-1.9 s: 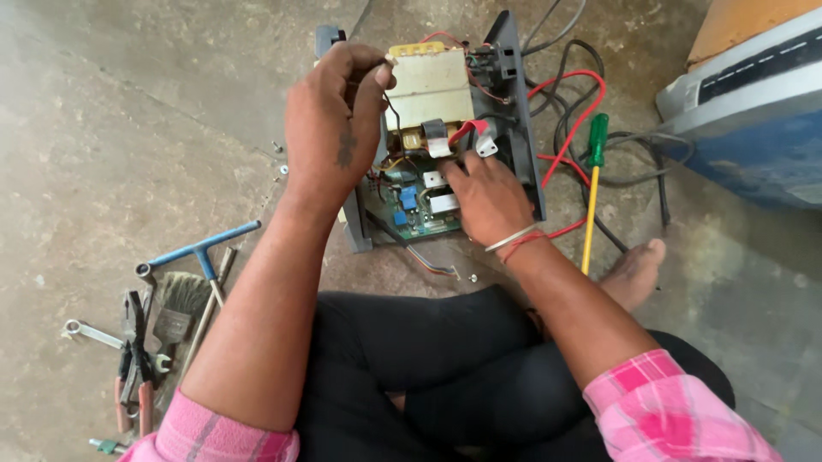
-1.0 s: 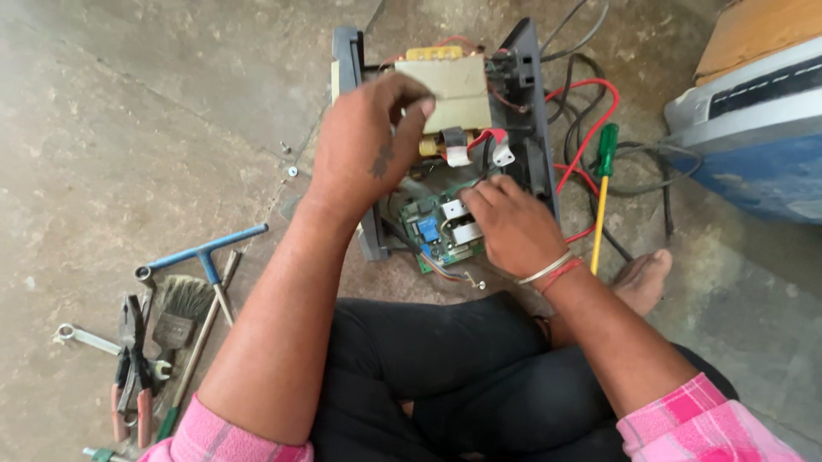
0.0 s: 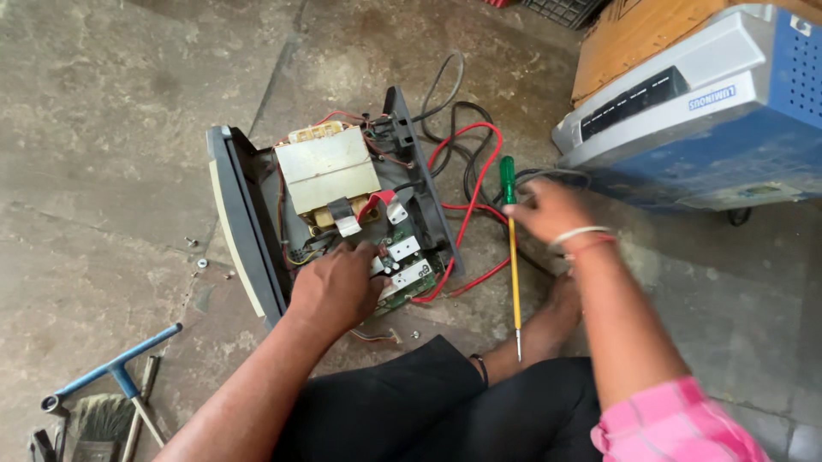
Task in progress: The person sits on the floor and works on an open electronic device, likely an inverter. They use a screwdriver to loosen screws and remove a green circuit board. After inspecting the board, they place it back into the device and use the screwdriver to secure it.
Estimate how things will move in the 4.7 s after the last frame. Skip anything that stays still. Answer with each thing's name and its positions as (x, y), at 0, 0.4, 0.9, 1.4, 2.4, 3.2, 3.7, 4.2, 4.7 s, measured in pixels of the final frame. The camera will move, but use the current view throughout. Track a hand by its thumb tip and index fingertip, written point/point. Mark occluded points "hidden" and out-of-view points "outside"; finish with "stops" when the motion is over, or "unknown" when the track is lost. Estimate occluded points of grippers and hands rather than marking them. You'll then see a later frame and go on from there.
green circuit board: (392, 272) (399, 276) (403, 272) (407, 269) (410, 270) (409, 267) (411, 265) stops
green-handled yellow screwdriver: (512, 244) (531, 213) (496, 258) (384, 287) (326, 342) (375, 308) (362, 302) (343, 296) (401, 236)
left hand: (385, 286)/(376, 254) (386, 289)/(378, 257) (407, 301)/(387, 251) (410, 300)/(398, 241) (413, 314)/(393, 272) (410, 307)/(388, 269) (410, 307)/(390, 264) (415, 305)/(391, 262) (413, 300)/(394, 259)
right hand: (505, 210)/(524, 188) (533, 184)/(537, 175) (628, 184)/(609, 214) (437, 248)/(465, 274) (476, 302)/(464, 229) (573, 267)/(522, 263) (543, 239)/(501, 245) (499, 218)/(503, 191) (581, 155)/(529, 181)

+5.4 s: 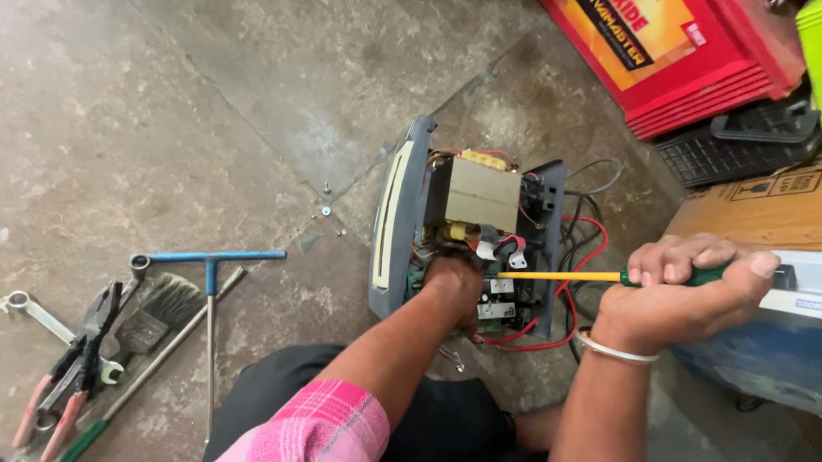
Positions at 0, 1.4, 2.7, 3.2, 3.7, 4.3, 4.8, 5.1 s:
green-handled yellow screwdriver: (620, 277) (603, 261) (596, 262) (594, 258) hidden hidden hidden hidden
left hand: (470, 336)/(466, 300) (458, 305)/(459, 276) (456, 293)/(466, 267) (590, 222)/(583, 193) (728, 241)/(714, 239) (701, 251)/(684, 240) (677, 259)/(671, 247) (707, 246)/(722, 260)
right hand: (772, 263)/(701, 271) (736, 247)/(675, 257) (704, 275)/(628, 261) (725, 257)/(657, 261) (717, 243)/(671, 242) (694, 250)/(660, 241) (671, 244)/(640, 240) (675, 237)/(643, 234)

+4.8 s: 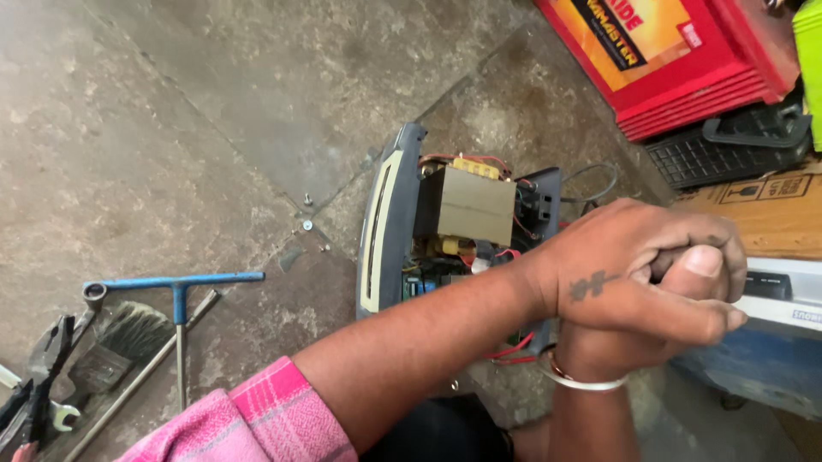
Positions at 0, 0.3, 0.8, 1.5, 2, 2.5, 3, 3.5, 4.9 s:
green-handled yellow screwdriver: hidden hidden hidden hidden hidden hidden hidden (620, 266) (597, 258)
left hand: (724, 321)/(708, 297) (754, 300)/(764, 310) (745, 297)/(728, 271) (713, 298)/(696, 267) (731, 317)/(724, 284) (739, 323)/(762, 273) (751, 317)/(723, 228) (573, 290)/(609, 248) (567, 272)/(574, 252)
right hand: (691, 274)/(653, 265) (696, 267)/(658, 260) (699, 245)/(663, 245) (651, 244)/(647, 247) (662, 250)/(655, 248) (672, 253)/(652, 250) (681, 240)/(654, 247) (742, 246)/(688, 231) (771, 256)/(689, 233)

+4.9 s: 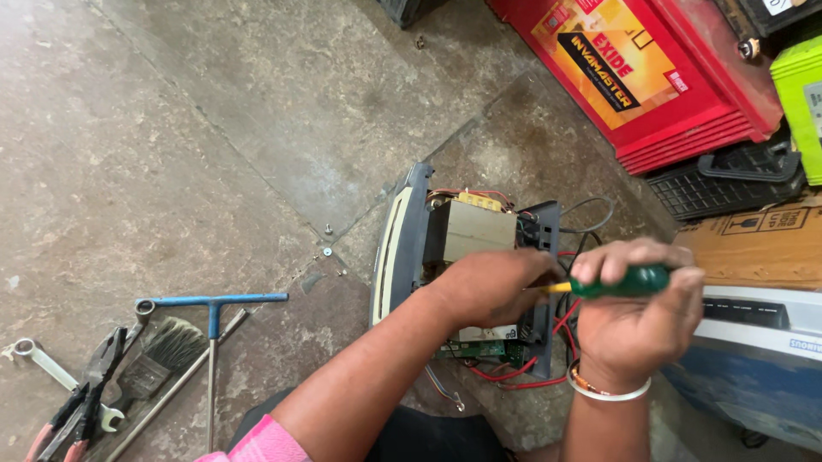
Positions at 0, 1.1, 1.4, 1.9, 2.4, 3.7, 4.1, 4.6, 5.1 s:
green circuit board: (475, 336) (475, 336) (475, 336) (475, 336) (475, 336) (494, 326) (485, 322) (456, 320) (440, 312)
green-handled yellow screwdriver: (572, 286) (567, 277) (569, 279) (568, 273) (568, 272) outside hidden hidden outside
left hand: (549, 299)/(556, 281) (549, 299)/(547, 279) (541, 295)/(543, 282) (539, 296)/(538, 282) (542, 293)/(541, 274) (481, 334)/(480, 287) (505, 342)/(491, 289) (506, 336)/(488, 292) (486, 316)/(474, 310)
right hand: (703, 283)/(644, 264) (693, 292)/(627, 261) (715, 300)/(634, 260) (707, 287)/(618, 266) (703, 289)/(624, 260) (713, 277)/(635, 248) (712, 296)/(641, 243) (589, 287)/(565, 254) (785, 429)/(758, 415)

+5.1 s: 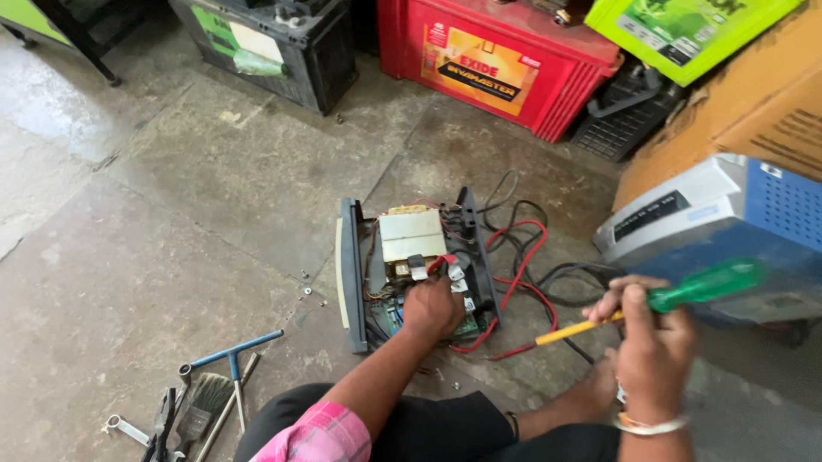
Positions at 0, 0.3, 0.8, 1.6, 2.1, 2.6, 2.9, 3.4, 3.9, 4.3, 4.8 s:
green circuit board: (443, 312) (443, 312) (443, 312) (443, 312) (443, 312) (443, 312) (417, 321) (417, 320) (432, 350) (439, 343) (431, 347)
green-handled yellow screwdriver: (623, 314) (678, 312) (697, 319) (576, 296) (534, 292) (519, 316) stops
ribbon cable with white connector: (416, 371) (416, 371) (416, 371) (416, 371) (416, 371) (416, 371) (403, 383) (383, 403) (379, 401) (382, 392) (409, 374)
left hand: (453, 299)/(446, 299) (440, 300)/(439, 296) (444, 306)/(444, 297) (374, 311)/(382, 291) (245, 309)/(252, 297) (389, 361)/(387, 345) (406, 393)/(401, 377) (378, 377)/(379, 374) (372, 382)/(371, 380) (369, 376)/(369, 369) (394, 317)/(390, 300)
right hand: (627, 277)/(613, 277) (630, 267)/(616, 269) (619, 263)/(605, 269) (552, 286)/(561, 284) (538, 307)/(547, 298) (484, 293)/(490, 289) (432, 345)/(419, 306) (436, 324)/(412, 299) (451, 337)/(411, 322) (457, 342)/(413, 324) (440, 348)/(398, 335)

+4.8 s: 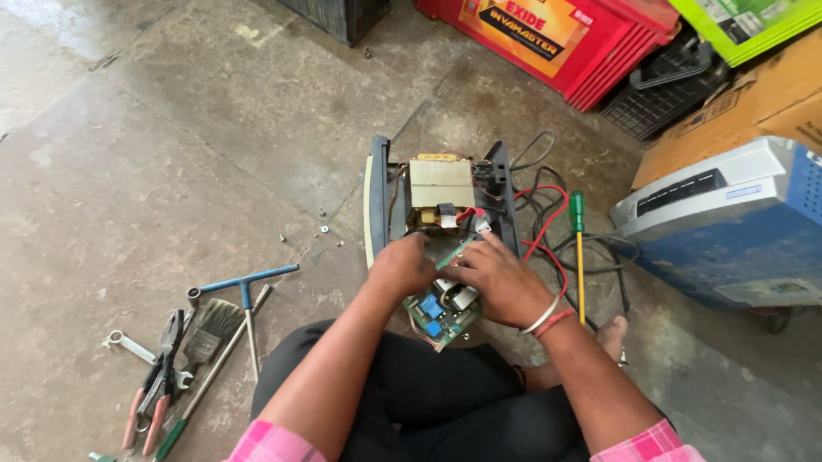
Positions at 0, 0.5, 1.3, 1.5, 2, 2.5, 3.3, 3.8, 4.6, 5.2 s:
green circuit board: (451, 298) (454, 299) (464, 278) (491, 295) (588, 242) (547, 262) (530, 271) (517, 278) (506, 279) (497, 280)
left hand: (427, 261)/(422, 246) (433, 258)/(431, 245) (413, 190)/(424, 197) (420, 193)/(430, 204) (472, 245)/(481, 232) (525, 294)/(511, 250) (512, 288)/(501, 261) (514, 292)/(495, 267) (514, 294)/(492, 275) (510, 295)/(481, 270)
right hand: (481, 290)/(443, 272) (486, 305)/(456, 263) (485, 295)/(480, 242) (518, 311)/(517, 255) (626, 259)/(586, 238) (622, 300)/(571, 266) (573, 288)/(539, 275) (568, 285)/(536, 269) (567, 282)/(535, 267) (544, 282)/(525, 261)

